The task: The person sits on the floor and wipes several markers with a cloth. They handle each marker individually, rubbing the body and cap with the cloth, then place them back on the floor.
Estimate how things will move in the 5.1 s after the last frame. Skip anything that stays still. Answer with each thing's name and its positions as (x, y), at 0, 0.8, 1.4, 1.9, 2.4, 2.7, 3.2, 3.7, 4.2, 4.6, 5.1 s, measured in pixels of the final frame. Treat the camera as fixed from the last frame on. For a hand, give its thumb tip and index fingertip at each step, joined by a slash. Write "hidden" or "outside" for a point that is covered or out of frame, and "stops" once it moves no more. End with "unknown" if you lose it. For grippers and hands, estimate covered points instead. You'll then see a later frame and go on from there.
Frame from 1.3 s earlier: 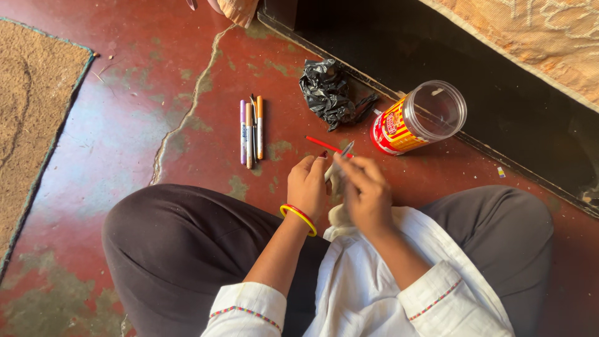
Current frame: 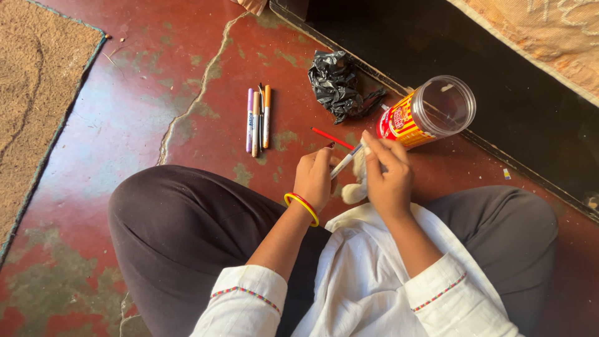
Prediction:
white pen with clear cap: (344, 161) (340, 153) (320, 134) (324, 141) (316, 134) (313, 131) (338, 140) (336, 133) (333, 130) (342, 130) (345, 151)
off-white wiping cloth: (358, 176) (339, 210) (340, 200) (337, 180) (339, 188) (327, 156) (346, 192) (342, 169) (344, 200) (350, 198) (361, 170)
left hand: (328, 150)/(343, 171) (323, 141)/(331, 148) (319, 130)/(331, 130) (293, 123)/(337, 117) (277, 124)/(323, 104) (280, 123)/(323, 106) (321, 120)/(341, 114) (339, 128)/(335, 131) (328, 115)/(335, 113) (352, 133)/(357, 123) (347, 150)/(353, 135)
right hand: (369, 150)/(366, 133) (340, 181)/(332, 167) (335, 183)/(328, 171) (328, 142)/(327, 131) (327, 161)/(325, 152) (314, 129)/(314, 122) (351, 147)/(350, 141) (338, 155)/(349, 143) (346, 155)/(350, 155) (362, 155)/(366, 156) (373, 152)/(373, 135)

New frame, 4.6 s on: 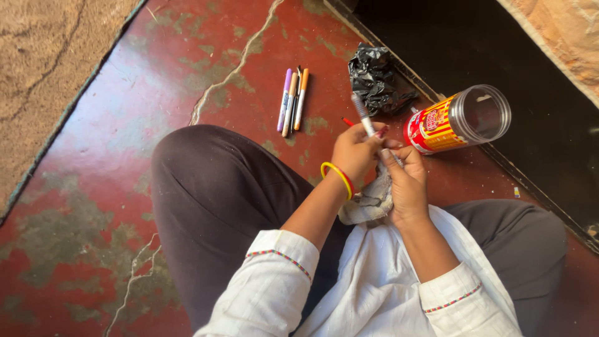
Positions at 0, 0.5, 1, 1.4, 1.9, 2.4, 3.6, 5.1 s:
white pen with clear cap: (370, 129) (369, 149) (378, 154) (376, 149) (380, 154) (388, 155) (385, 180) (368, 157)
off-white wiping cloth: (370, 195) (387, 169) (385, 168) (370, 185) (384, 180) (383, 182) (369, 211) (365, 210)
left hand: (381, 133)/(385, 124) (372, 149)/(379, 135) (375, 131)/(387, 148) (370, 130)/(380, 149) (381, 153)/(372, 151) (368, 170)/(363, 167) (388, 149)/(395, 163) (358, 130)/(367, 134)
right hand: (389, 155)/(392, 157) (402, 153)/(403, 137) (404, 143)/(403, 128) (384, 159)/(381, 144) (407, 147)/(393, 142) (402, 146)/(393, 143) (397, 164)/(381, 172) (377, 166)/(366, 178)

